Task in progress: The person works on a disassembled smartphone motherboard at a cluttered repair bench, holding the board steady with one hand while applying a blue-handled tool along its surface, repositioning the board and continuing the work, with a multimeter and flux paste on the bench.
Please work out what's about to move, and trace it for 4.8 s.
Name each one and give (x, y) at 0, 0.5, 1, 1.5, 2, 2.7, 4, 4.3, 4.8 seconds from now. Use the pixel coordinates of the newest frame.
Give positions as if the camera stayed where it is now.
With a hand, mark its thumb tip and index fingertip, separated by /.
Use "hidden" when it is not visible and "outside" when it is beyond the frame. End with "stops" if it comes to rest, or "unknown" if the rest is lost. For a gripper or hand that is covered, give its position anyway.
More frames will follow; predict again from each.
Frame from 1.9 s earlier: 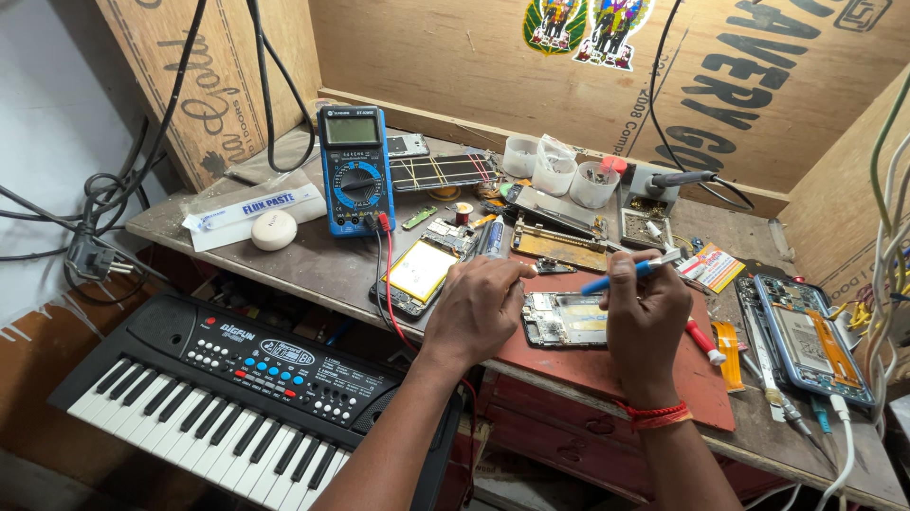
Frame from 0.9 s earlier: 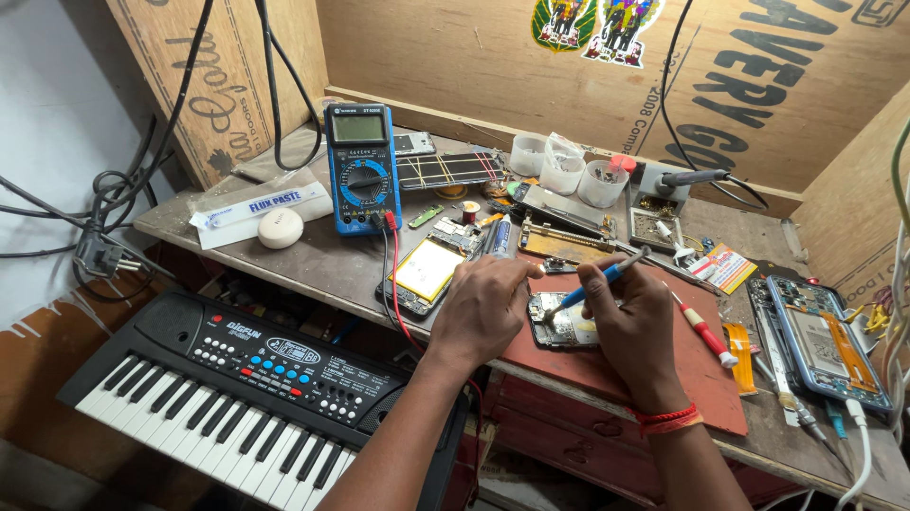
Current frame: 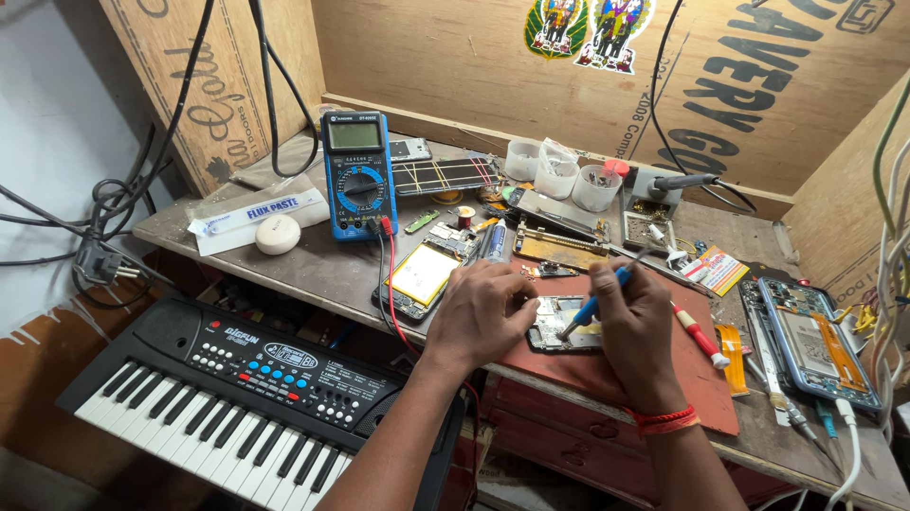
blue-handled scraping tool: (599, 298) (613, 292) (604, 292) (597, 287) (612, 277) (547, 251) (650, 277) (607, 294) (601, 299)
left hand: (532, 301)/(525, 305) (535, 303)/(523, 307) (536, 304)/(523, 308) (538, 308)/(522, 302) (546, 316)/(528, 294) (540, 315)/(523, 294) (549, 348)/(536, 276) stops
right hand: (597, 265)/(588, 283) (607, 262)/(604, 287) (595, 261)/(597, 288) (593, 260)/(595, 283) (626, 254)/(607, 272) (548, 290)/(524, 246) (648, 256)/(648, 255) (611, 281)/(607, 280) (597, 285)/(603, 285)

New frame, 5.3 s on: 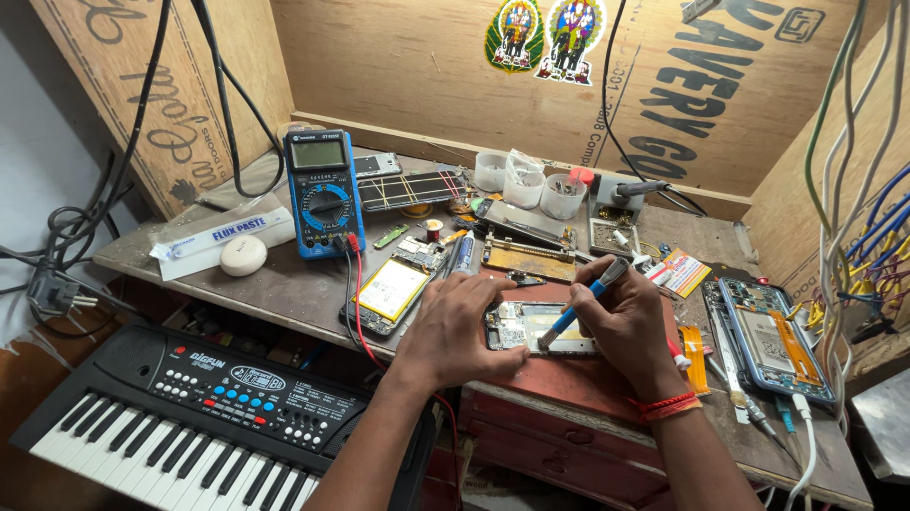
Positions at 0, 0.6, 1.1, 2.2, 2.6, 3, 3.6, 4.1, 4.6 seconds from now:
blue-handled scraping tool: (582, 302) (591, 300) (594, 300) (614, 301) (623, 300) (630, 297) (648, 294) (619, 294) (592, 296)
right hand: (573, 287)/(577, 287) (579, 283)/(582, 286) (585, 282)/(585, 284) (603, 284)/(597, 277) (614, 278)/(604, 269) (619, 276)/(608, 269) (641, 268)/(630, 259) (618, 264)/(592, 268) (593, 272)/(585, 288)

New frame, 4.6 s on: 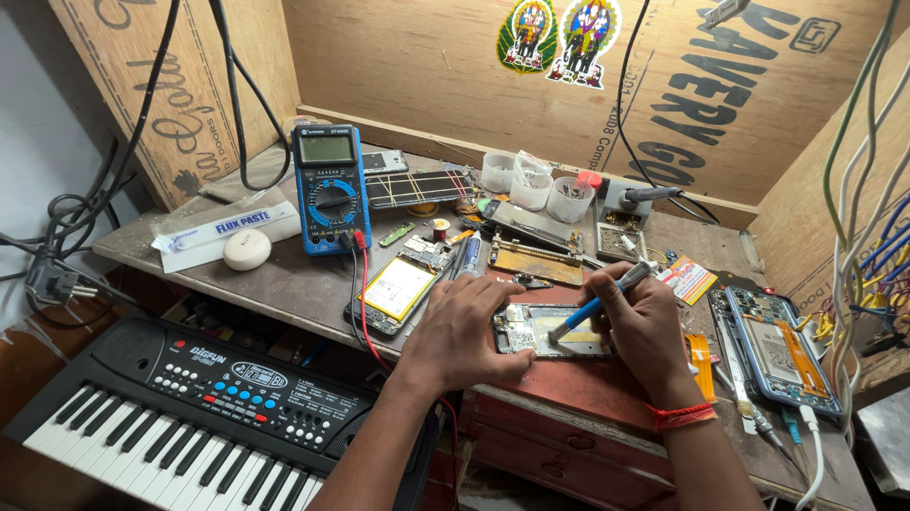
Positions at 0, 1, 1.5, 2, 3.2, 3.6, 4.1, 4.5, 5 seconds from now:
blue-handled scraping tool: (597, 301) (618, 291) (589, 294) (584, 302) (599, 289) (592, 289) (583, 295) (583, 296) (611, 282)
right hand: (599, 277)/(590, 293) (613, 269)/(607, 273) (579, 289)/(580, 289) (577, 294)/(576, 293) (589, 282)/(587, 287) (580, 291)/(579, 286) (568, 306)/(566, 290) (573, 304)/(571, 292) (597, 280)/(598, 280)

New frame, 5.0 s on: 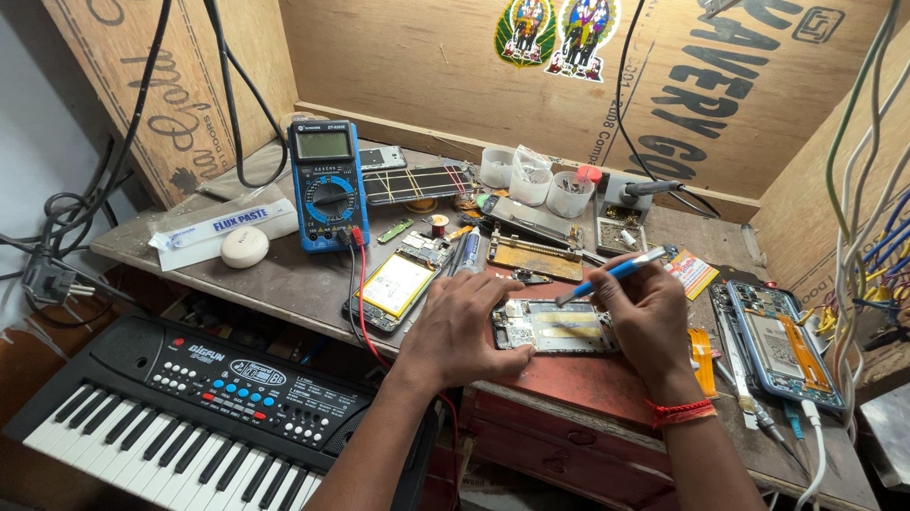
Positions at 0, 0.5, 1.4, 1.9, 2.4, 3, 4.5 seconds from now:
blue-handled scraping tool: (611, 277) (637, 275) (643, 283) (642, 286) (636, 290) (608, 288) (605, 282)
right hand: (596, 275)/(598, 276) (622, 270)/(624, 273) (627, 275)/(633, 281) (624, 278)/(629, 282) (619, 279)/(623, 283) (595, 277)/(605, 281) (587, 284)/(596, 283)

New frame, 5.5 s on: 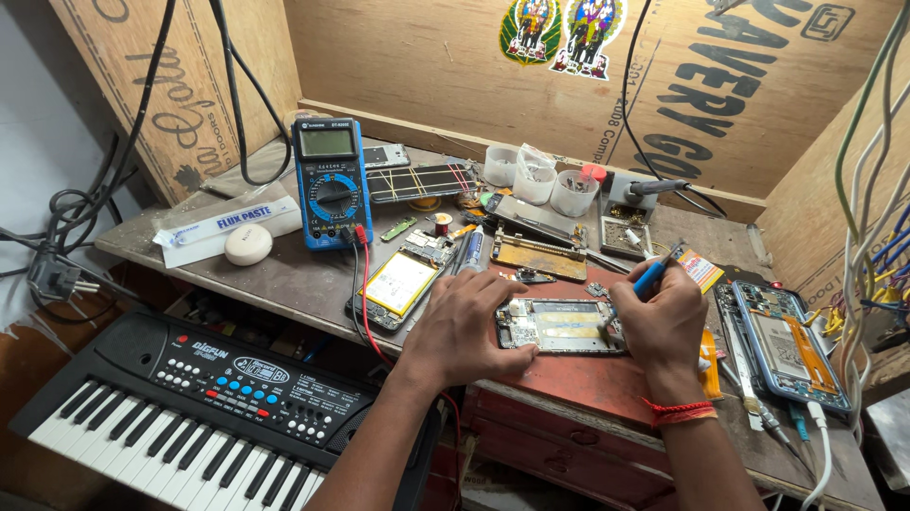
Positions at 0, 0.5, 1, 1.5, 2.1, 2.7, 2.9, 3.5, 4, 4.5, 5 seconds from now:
blue-handled scraping tool: (644, 282) (635, 290) (608, 286) (597, 294) (600, 316) (612, 314) (609, 319) (623, 306) (651, 297) stops
right hand: (622, 281)/(632, 286) (614, 288)/(622, 291) (587, 285)/(599, 282) (569, 306)/(574, 297) (567, 316)/(572, 314) (574, 311)/(581, 312) (570, 318)/(579, 320) (585, 301)/(601, 311) (619, 286)/(633, 302) (625, 292)/(639, 314) (611, 267)/(634, 305)

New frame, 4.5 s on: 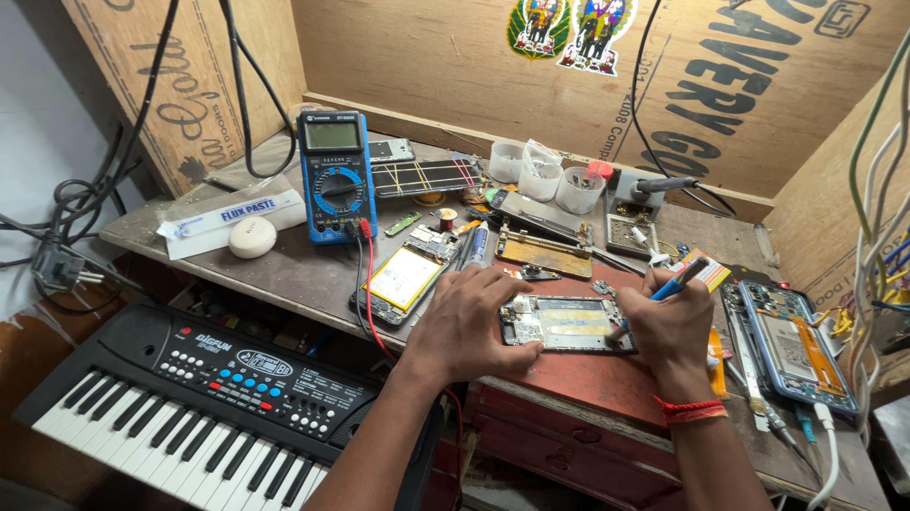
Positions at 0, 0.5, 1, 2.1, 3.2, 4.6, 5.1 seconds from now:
blue-handled scraping tool: (658, 297) (655, 293) (629, 272) (615, 293) (640, 279) (691, 276) (651, 283)
disassembled smartphone chassis with motherboard: (566, 324) (567, 324) (563, 324) (563, 324) (565, 320) (567, 306) (562, 304)
left hand: (533, 352)/(523, 294) (533, 350)/(523, 296) (531, 351)/(522, 296) (533, 352)/(524, 296) (533, 353)/(524, 293) (542, 330)/(526, 298) (549, 336)/(522, 305)
right hand: (630, 290)/(643, 313) (616, 265)/(639, 304) (608, 274)/(604, 269) (600, 286)/(598, 292) (620, 271)/(623, 287) (659, 257)/(662, 271) (633, 279)/(623, 281)

